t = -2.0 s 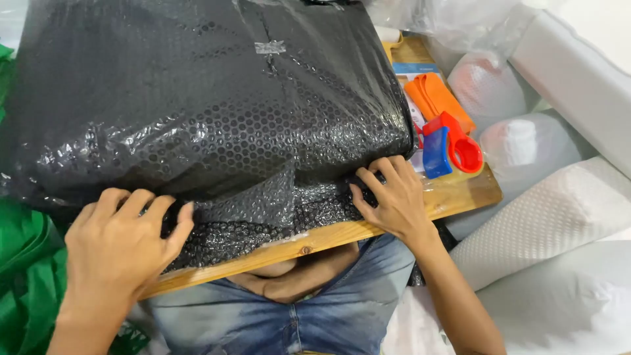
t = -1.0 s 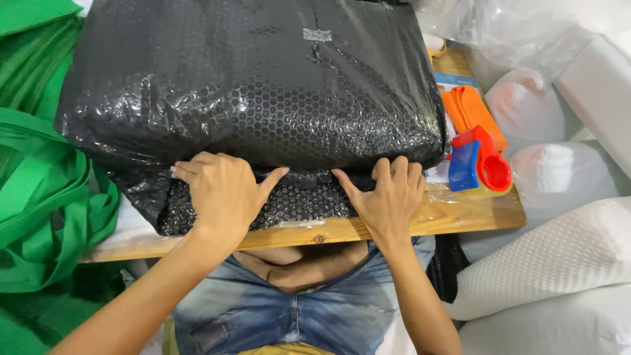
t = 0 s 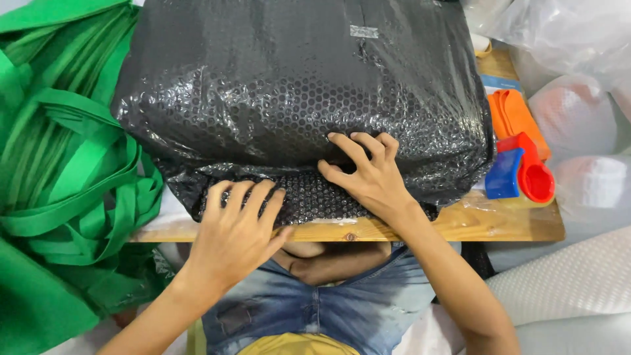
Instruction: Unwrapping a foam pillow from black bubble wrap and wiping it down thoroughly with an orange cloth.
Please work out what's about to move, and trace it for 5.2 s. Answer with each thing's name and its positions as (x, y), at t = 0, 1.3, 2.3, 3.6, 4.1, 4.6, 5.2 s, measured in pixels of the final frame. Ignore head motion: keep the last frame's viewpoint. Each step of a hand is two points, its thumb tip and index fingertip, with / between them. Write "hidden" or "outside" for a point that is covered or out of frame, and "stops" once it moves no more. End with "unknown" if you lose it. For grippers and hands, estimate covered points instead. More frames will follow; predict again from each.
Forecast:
black bubble-wrapped pillow: (301, 91) (327, 70) (342, 72) (320, 72) (320, 72) (321, 70) (298, 72)
left hand: (293, 221)/(280, 193) (277, 159)/(280, 163) (279, 159)/(285, 159) (277, 160)/(279, 154) (282, 156)/(280, 154) (280, 161)/(280, 152) (290, 140)/(290, 133)
right hand: (330, 159)/(323, 163) (501, 222)/(519, 199) (453, 182)/(465, 171) (457, 179)/(457, 176) (421, 213)/(444, 190) (465, 202)/(453, 187) (461, 165)/(471, 173)

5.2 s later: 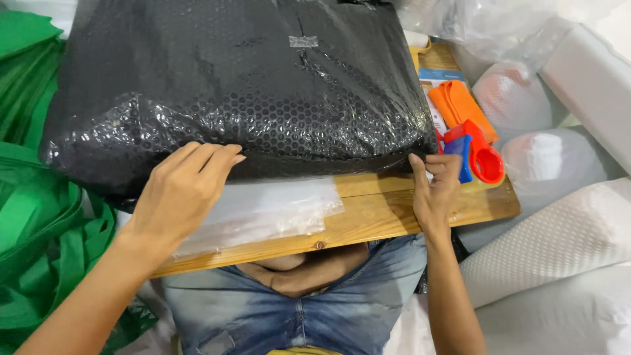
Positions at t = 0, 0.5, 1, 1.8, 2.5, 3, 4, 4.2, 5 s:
black bubble-wrapped pillow: (240, 87) (261, 81) (238, 85) (237, 87) (244, 92) (241, 90) (242, 85) (242, 81) (251, 78)
left hand: (239, 157)/(238, 150) (235, 154)/(232, 149) (240, 151)/(238, 151) (234, 149)/(232, 151) (155, 211)/(125, 189) (124, 194)/(133, 185) (137, 169)/(107, 181) (130, 172)/(124, 176) (283, 161)/(300, 154)
right hand: (414, 158)/(425, 163) (417, 156)/(428, 163) (422, 153)/(418, 154) (294, 171)/(303, 148) (297, 157)/(295, 153) (295, 155)/(293, 153) (291, 160)/(299, 152) (291, 159)/(301, 151) (314, 151)/(327, 149)

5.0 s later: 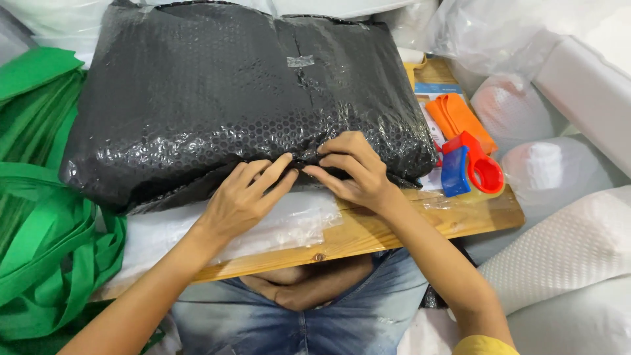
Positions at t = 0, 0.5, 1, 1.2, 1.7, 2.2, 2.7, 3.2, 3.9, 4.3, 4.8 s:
black bubble-wrapped pillow: (246, 101) (245, 105) (271, 101) (275, 102) (294, 101) (298, 102) (275, 100) (298, 101) (301, 97) (301, 96) (289, 99)
left hand: (277, 176)/(294, 169) (288, 173)/(298, 163) (306, 159)/(299, 160) (306, 155)/(296, 159) (305, 157)/(291, 159) (306, 160)/(294, 158) (307, 157)/(297, 158) stops
right hand: (307, 166)/(319, 163) (311, 180)/(309, 158) (321, 170)/(316, 170) (343, 184)/(345, 182) (418, 189)/(418, 181) (423, 203)/(413, 186) (417, 176)/(424, 178) (436, 176)/(444, 179) (518, 179)/(516, 189) (521, 174)/(516, 178) (525, 173)/(522, 176)

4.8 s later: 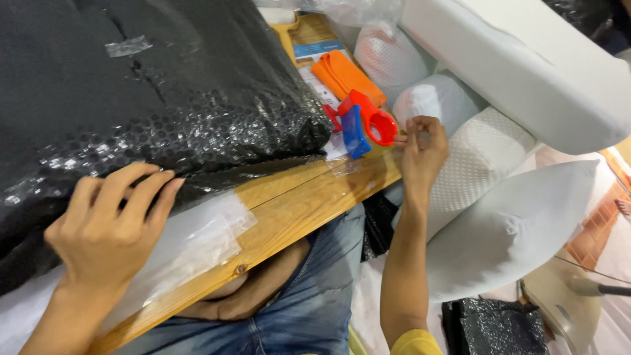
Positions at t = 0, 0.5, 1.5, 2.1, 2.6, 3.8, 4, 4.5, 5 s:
black bubble-wrapped pillow: (118, 104) (39, 129) (28, 143) (35, 145) (28, 143) (36, 137) (60, 123) (138, 97) (101, 110)
short strip of clear tape: (398, 141) (188, 202) (178, 178) (181, 175) (180, 167) (178, 176) (189, 167) stops
left hand: (175, 167)/(162, 174) (156, 176)/(149, 180) (139, 184)/(141, 186) (141, 185)/(142, 185) (140, 184)/(143, 186) (144, 181)/(145, 187) (152, 179)/(152, 184) (209, 170)/(204, 174) (310, 138)/(311, 140)
right hand: (411, 120)/(410, 123) (199, 217)/(177, 200) (173, 181)/(168, 176) (174, 181)/(165, 170) (173, 185)/(164, 158) (162, 166)/(183, 138) (247, 167)/(256, 159) (326, 153)/(325, 147) (330, 141)/(332, 139)

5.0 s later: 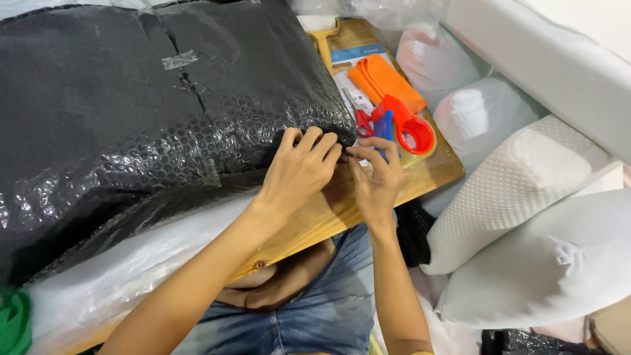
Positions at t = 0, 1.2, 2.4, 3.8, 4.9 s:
black bubble-wrapped pillow: (143, 118) (180, 107) (195, 103) (172, 114) (168, 124)
short strip of clear tape: hidden hidden hidden (421, 123) (327, 147)
left hand: (331, 147)/(331, 149) (345, 148)/(348, 136) (344, 178)/(348, 152) (342, 183)/(347, 150) (356, 184)/(345, 160)
right hand: (352, 151)/(352, 149) (353, 144)/(360, 146) (444, 112)/(440, 118) (431, 112)/(430, 112) (328, 149)/(326, 141)

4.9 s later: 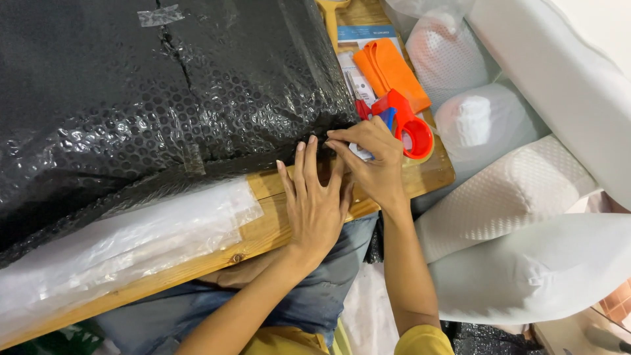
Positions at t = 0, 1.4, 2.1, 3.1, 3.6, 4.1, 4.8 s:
black bubble-wrapped pillow: (143, 91) (146, 90) (146, 87) (169, 75) stops
left hand: (349, 179)/(341, 153) (346, 181)/(341, 148) (345, 183)/(342, 145) (350, 188)/(353, 174) (349, 189)/(354, 178) (348, 190)/(353, 185) outside
right hand: (327, 142)/(326, 133) (328, 131)/(363, 103) (330, 114)/(356, 100) (447, 128)/(437, 145) (450, 129)/(441, 132) (450, 131)/(442, 129) (211, 178)/(218, 147)

